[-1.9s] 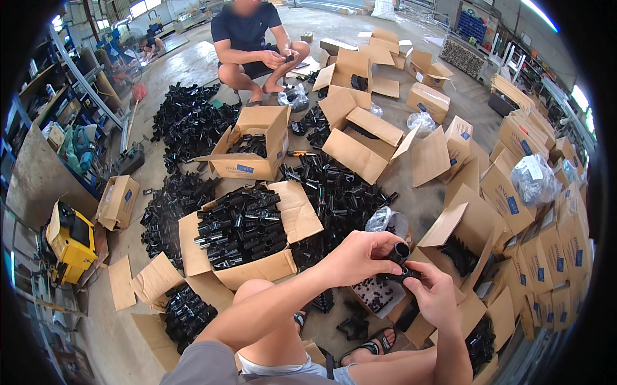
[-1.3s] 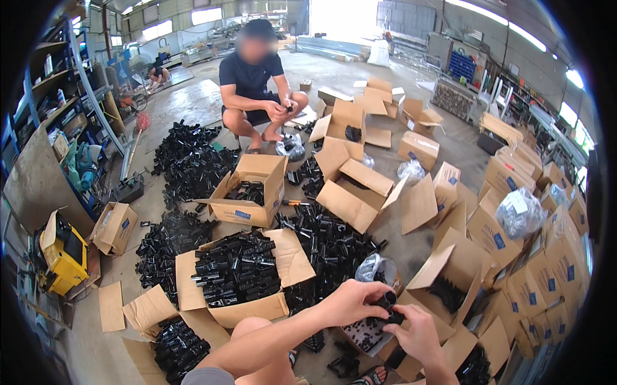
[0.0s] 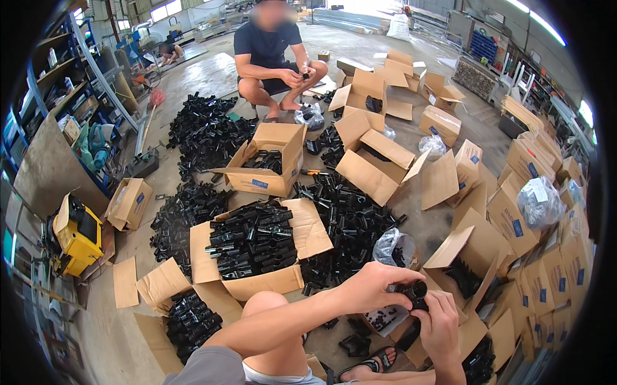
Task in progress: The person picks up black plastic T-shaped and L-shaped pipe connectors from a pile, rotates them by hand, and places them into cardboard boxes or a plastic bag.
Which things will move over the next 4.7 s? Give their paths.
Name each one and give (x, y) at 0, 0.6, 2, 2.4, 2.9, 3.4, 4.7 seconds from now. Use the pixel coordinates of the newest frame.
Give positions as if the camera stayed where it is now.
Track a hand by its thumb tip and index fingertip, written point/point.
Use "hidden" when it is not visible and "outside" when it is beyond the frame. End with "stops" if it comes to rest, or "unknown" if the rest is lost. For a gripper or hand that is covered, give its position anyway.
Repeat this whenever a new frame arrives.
black T-shaped pipe connector: (414, 293) (409, 288) (369, 240) (368, 240) (369, 238) (363, 230) (377, 242)
left hand: (409, 305)/(423, 274) (407, 296)/(416, 270) (363, 247)/(363, 225) (368, 253)/(369, 228) (372, 249)/(371, 225) (370, 238)/(363, 215) (365, 227)/(369, 217)
right hand: (416, 311)/(424, 293) (411, 309)/(418, 289) (399, 256)/(400, 256) (393, 254)/(392, 254) (396, 248)/(396, 248) (405, 261)/(404, 252) (383, 256)/(392, 253)

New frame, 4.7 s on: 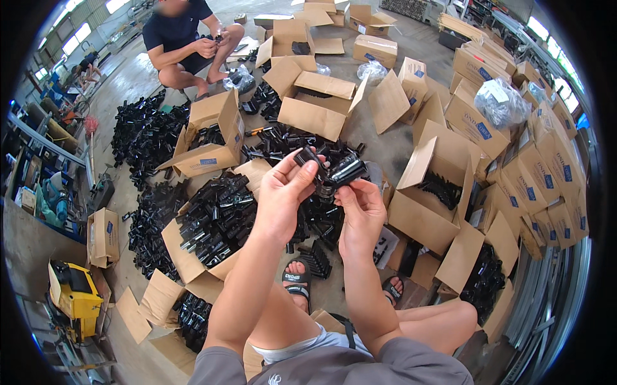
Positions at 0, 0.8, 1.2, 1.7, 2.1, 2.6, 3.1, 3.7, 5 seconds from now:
black T-shaped pipe connector: (331, 174) (344, 180) (344, 186) (357, 190) (349, 199) (334, 192) (332, 181) (326, 175) (317, 158)
left hand: (310, 162)/(313, 151) (340, 185)/(334, 154) (344, 201)/(345, 173) (343, 193)/(351, 193) (345, 195)/(347, 189) (328, 184)/(326, 175) (330, 181)/(323, 171) (326, 176)/(318, 166) (318, 170)/(308, 155)
right hand: (343, 187)/(352, 182) (356, 193)/(353, 188) (360, 192)/(354, 188) (354, 201)/(354, 194) (364, 191)/(368, 183) (385, 210)/(383, 212) (367, 237)/(365, 235) (366, 207)/(365, 204) (327, 170)/(327, 164)

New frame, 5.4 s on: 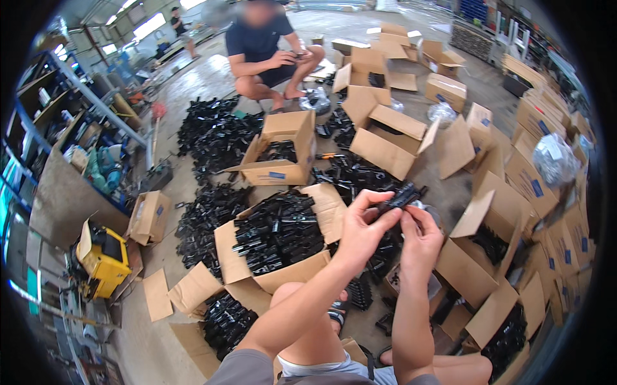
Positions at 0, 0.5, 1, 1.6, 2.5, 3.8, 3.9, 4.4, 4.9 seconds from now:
black T-shaped pipe connector: (398, 200) (397, 202) (395, 201) (394, 203) (401, 203) (395, 203) (397, 203) (396, 204) (402, 223)
left hand: (397, 214)/(391, 198) (400, 214)/(394, 197) (398, 212)/(393, 196) (397, 212)/(393, 197) (400, 214)/(395, 199) (397, 216)/(391, 200) (397, 215)/(391, 199) (398, 214)/(393, 196) (407, 228)/(405, 209)
right hand: (404, 213)/(405, 207) (406, 210)/(401, 208) (406, 210)/(403, 208) (405, 212)/(402, 208) (409, 211)/(401, 209) (399, 215)/(400, 209) (403, 214)/(403, 208) (405, 213)/(401, 207) (403, 235)/(396, 226)

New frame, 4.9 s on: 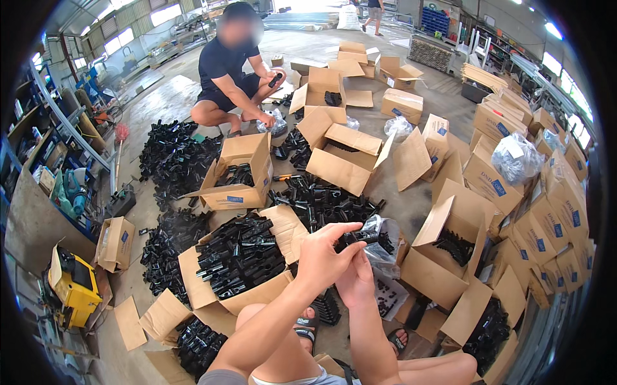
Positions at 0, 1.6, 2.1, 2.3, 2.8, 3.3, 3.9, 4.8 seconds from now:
black T-shaped pipe connector: (357, 239) (491, 300) hidden hidden hidden hidden hidden hidden
black pipe connector half: hidden hidden hidden hidden hidden hidden (356, 306) (362, 268)
left hand: (361, 244)/(358, 226) (354, 254)/(354, 240) (353, 250)/(352, 242) (343, 245)/(343, 238) (345, 239)/(342, 244) (352, 278)/(353, 267) (342, 318)/(340, 306) (361, 289)/(357, 273)
right hand: (359, 250)/(351, 242) (487, 297)/(494, 291) (501, 341)/(501, 347) (503, 339)/(502, 341) (437, 307)/(433, 312) (335, 323)/(338, 326) (355, 313)/(359, 313) (367, 324)/(377, 314)

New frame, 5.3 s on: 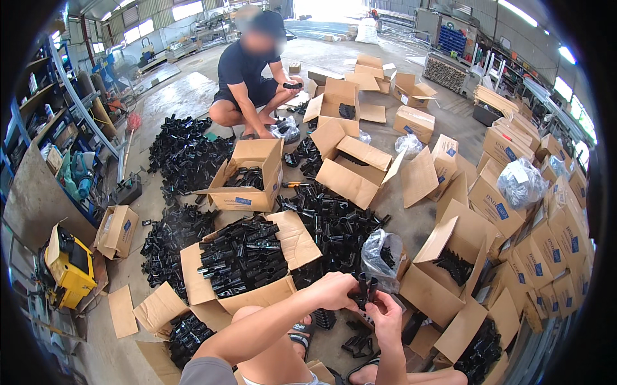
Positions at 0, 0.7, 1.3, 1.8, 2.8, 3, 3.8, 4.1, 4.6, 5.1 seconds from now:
black pipe connector half: (361, 292) (362, 301) (382, 285) (378, 272) (358, 246) (360, 242) (348, 241) (333, 222) (351, 232) (366, 239)
black pipe connector half: (372, 292) (369, 296) (387, 289) (381, 277) (360, 249) (363, 243) (353, 243) (336, 225) (354, 235) (369, 243)
left hand: (354, 310)/(354, 296) (345, 314)/(354, 300) (376, 288)/(376, 263) (376, 272)/(377, 247) (353, 244)/(354, 224) (355, 248)/(361, 230) (344, 234)/(343, 214) (318, 214)/(316, 205) (333, 224)/(332, 210) (356, 239)/(350, 212)
right hand: (366, 304)/(370, 291) (364, 302)/(371, 291) (400, 285)/(396, 282) (394, 283)/(397, 274) (392, 284)/(391, 286) (392, 250)/(392, 248) (394, 242)/(395, 242) (381, 247)/(384, 242) (373, 251)/(377, 244) (383, 251)/(384, 245)

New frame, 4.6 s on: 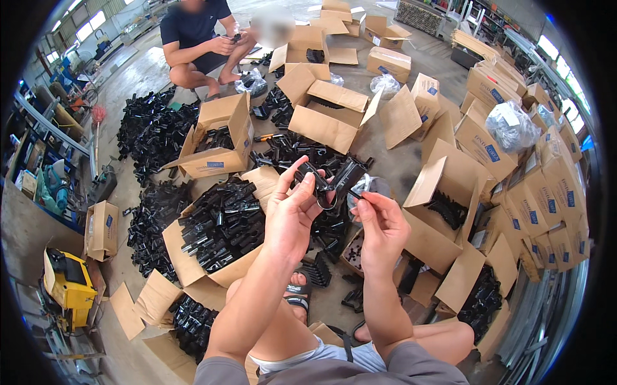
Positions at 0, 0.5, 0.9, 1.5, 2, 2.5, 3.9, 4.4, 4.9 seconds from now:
black pipe connector half: (331, 183) (349, 191) (359, 203) (369, 215) (371, 226) (374, 222) (355, 211) (338, 192) (347, 191)
black pipe connector half: (335, 186) (354, 194) (363, 206) (373, 219) (375, 231) (376, 224) (356, 215) (341, 196) (351, 195)
left hand: (308, 177)/(306, 160) (337, 192)/(326, 160) (345, 205)/(338, 173) (354, 219)/(350, 176) (362, 228)/(361, 186) (366, 238)/(368, 192) (343, 204)/(347, 194) (328, 187)/(330, 174) (336, 188)/(333, 174)
right hand: (359, 203)/(364, 194) (371, 202)/(372, 195) (378, 209)/(376, 204) (387, 226)/(384, 213) (385, 237)/(383, 225) (380, 224)/(376, 217) (401, 204)/(394, 202) (365, 253)/(368, 250) (361, 252)/(363, 247)

